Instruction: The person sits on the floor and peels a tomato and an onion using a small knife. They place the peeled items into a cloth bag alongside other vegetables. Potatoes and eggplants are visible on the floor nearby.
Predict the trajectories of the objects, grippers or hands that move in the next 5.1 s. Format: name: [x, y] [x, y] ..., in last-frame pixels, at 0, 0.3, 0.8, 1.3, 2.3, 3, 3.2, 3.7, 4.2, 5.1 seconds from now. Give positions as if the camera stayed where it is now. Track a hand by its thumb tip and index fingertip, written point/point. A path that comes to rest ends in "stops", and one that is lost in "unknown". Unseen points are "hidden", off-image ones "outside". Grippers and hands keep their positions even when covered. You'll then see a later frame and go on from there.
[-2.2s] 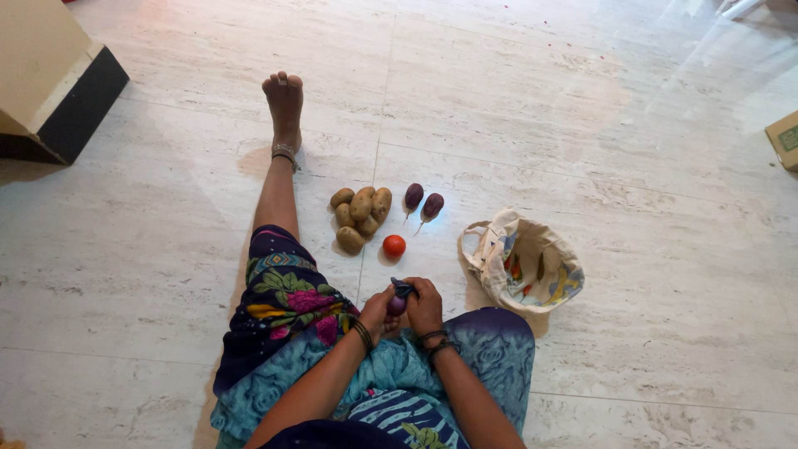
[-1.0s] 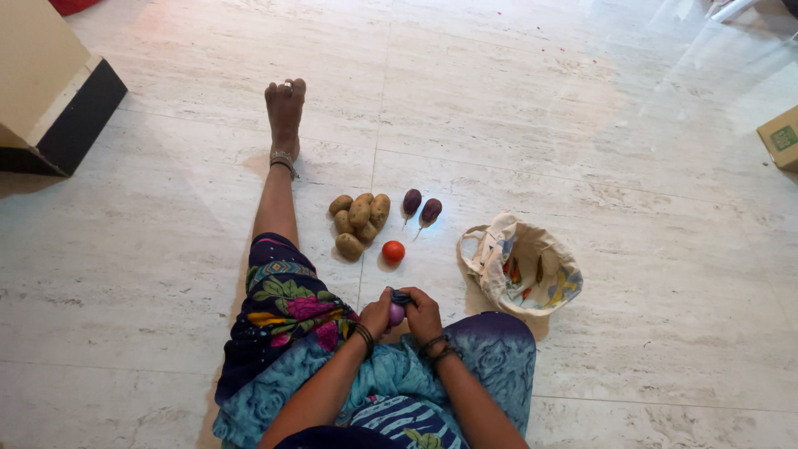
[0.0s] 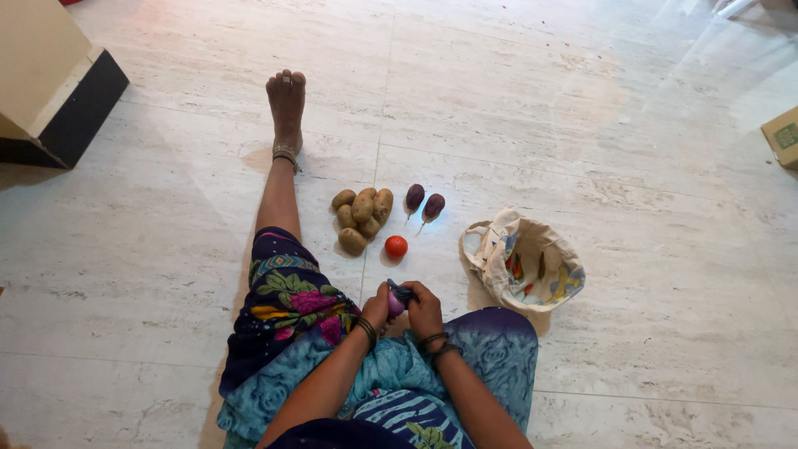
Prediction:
purple onion: [395, 303] [380, 289] hidden hidden hidden [395, 296] [392, 295] [392, 294] [385, 282] [400, 295]
small blue cloth: [401, 292] [393, 293] [392, 294] [390, 295] [384, 286] [403, 281] [400, 280] [402, 282] [447, 275] [408, 280]
left hand: [382, 281]/[393, 312] [368, 275]/[385, 299] [372, 274]/[388, 301] [374, 276]/[389, 302] [363, 276]/[382, 294] [382, 277]/[397, 303] [381, 276]/[395, 298] [380, 276]/[393, 295] [381, 275]/[384, 278] [396, 283]/[400, 286]
right hand: [412, 298]/[403, 285] [409, 302]/[399, 290] [408, 300]/[399, 289] [408, 303]/[398, 293] [389, 304]/[389, 287] [406, 285]/[404, 281] [403, 290]/[405, 282] [405, 290]/[407, 282] [451, 274]/[454, 263] [411, 289]/[408, 280]

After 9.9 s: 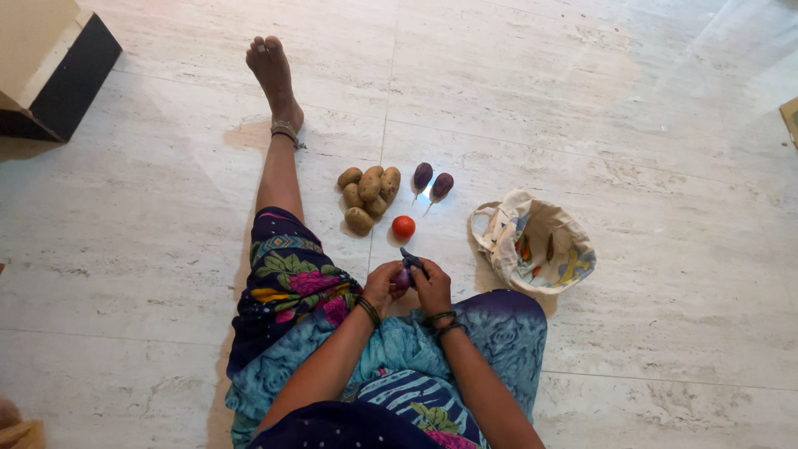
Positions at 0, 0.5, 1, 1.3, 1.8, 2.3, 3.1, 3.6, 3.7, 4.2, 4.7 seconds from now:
purple onion: [403, 277] [401, 276] [396, 276] [395, 266] [389, 265] [382, 260] [399, 269] [402, 276] [409, 275] [400, 274] [397, 270]
left hand: [396, 265]/[401, 264] [393, 264]/[398, 266] [392, 261]/[400, 263] [389, 258]/[399, 259] [386, 254]/[395, 257] [381, 252]/[390, 257] [392, 260]/[400, 261] [401, 265]/[405, 264] [404, 265]/[413, 264] [395, 259]/[402, 267] [390, 257]/[397, 265]

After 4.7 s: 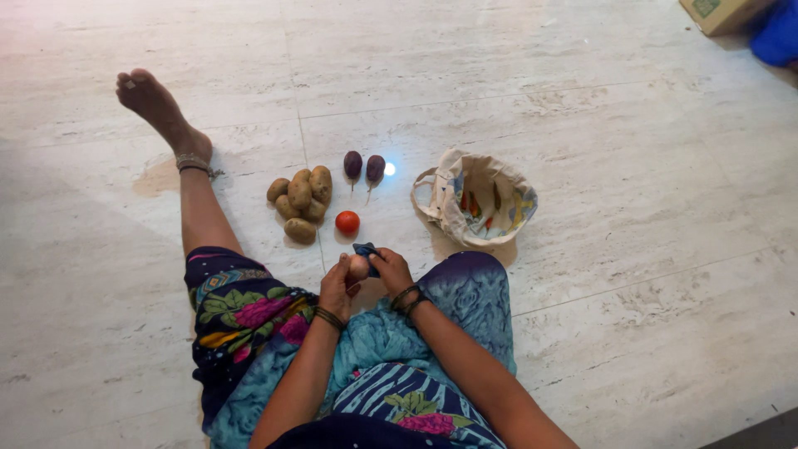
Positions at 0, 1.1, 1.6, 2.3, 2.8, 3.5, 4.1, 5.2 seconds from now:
purple onion: [358, 266] [372, 232] [376, 215] [381, 192] stops
small blue cloth: [367, 254] [450, 218] [471, 213] [484, 219] [528, 215] hidden hidden hidden
cream cloth bag: [481, 198] [481, 198] [481, 198] [481, 198] [481, 198] [477, 194] [502, 175] [472, 180]
left hand: [343, 258]/[353, 263] [385, 240]/[374, 213] [408, 197]/[407, 184] [378, 337]/[357, 347] [397, 376]/[395, 374] [460, 247]/[460, 232] [478, 169]/[488, 145] [438, 165]/[440, 150]
right hand: [371, 257]/[366, 257] [456, 223]/[453, 218] [479, 214]/[477, 209] [494, 218]/[489, 205] [536, 218]/[544, 198] [525, 194]/[535, 197] [551, 190]/[561, 181] [467, 171]/[464, 157]

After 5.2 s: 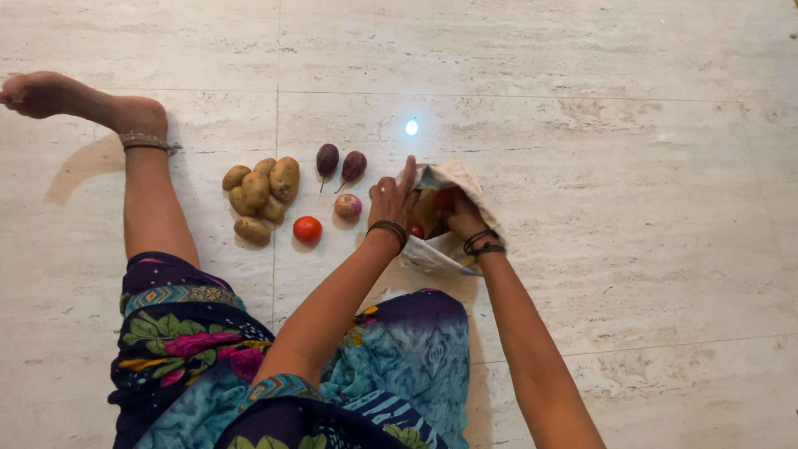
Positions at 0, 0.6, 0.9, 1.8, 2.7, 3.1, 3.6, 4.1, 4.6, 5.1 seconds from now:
small blue cloth: hidden hidden hidden hidden hidden hidden [395, 252] [298, 297] [336, 279] [300, 290]
red tomato: [444, 200] [444, 199] [447, 218] [446, 244] [433, 233] [437, 223] [323, 292] [311, 292] [300, 292] [301, 296]
left hand: [402, 208]/[408, 190] [409, 216]/[410, 194] [413, 240]/[411, 230] [411, 238]/[411, 220] [419, 234]/[421, 214] [430, 234]/[430, 207] [331, 302]/[323, 277] [314, 301]/[311, 282] [306, 297]/[300, 284] [312, 308]/[296, 289]
right hand: [442, 210]/[442, 192] [428, 212]/[441, 187] [444, 232]/[459, 205] [435, 255]/[453, 231] [437, 242]/[443, 216] [442, 240]/[446, 214] [390, 255]/[392, 240] [302, 308]/[303, 289] [335, 284]/[336, 266] [306, 299]/[306, 287]

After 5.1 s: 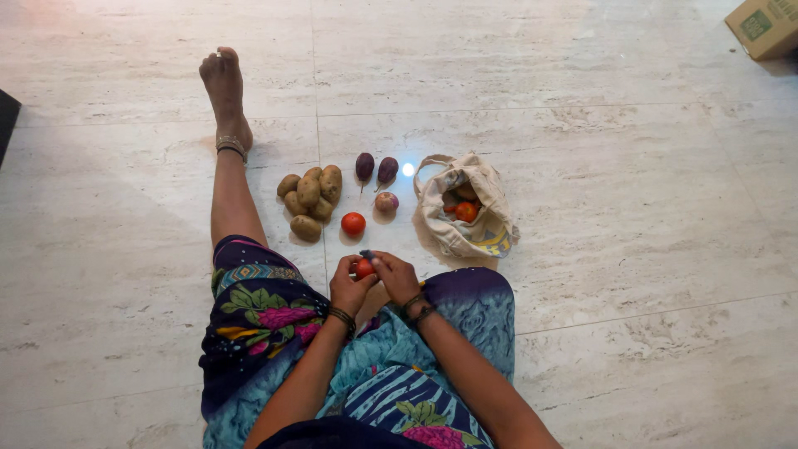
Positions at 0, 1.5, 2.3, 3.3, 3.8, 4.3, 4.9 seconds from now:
small blue cloth: [368, 256] [363, 251] [351, 259] [392, 244] [376, 252] [377, 256] [369, 257]
left hand: [375, 276]/[359, 261] [347, 254]/[367, 278] [341, 250]/[360, 266] [369, 257]/[379, 264] [355, 253]/[366, 257] [358, 257]/[366, 257] [345, 250]/[356, 255]
right hand: [375, 262]/[371, 255] [366, 260]/[365, 248] [367, 273]/[353, 260] [395, 248]/[397, 236] [383, 258]/[372, 246] [384, 261]/[374, 249] [375, 263]/[367, 249]

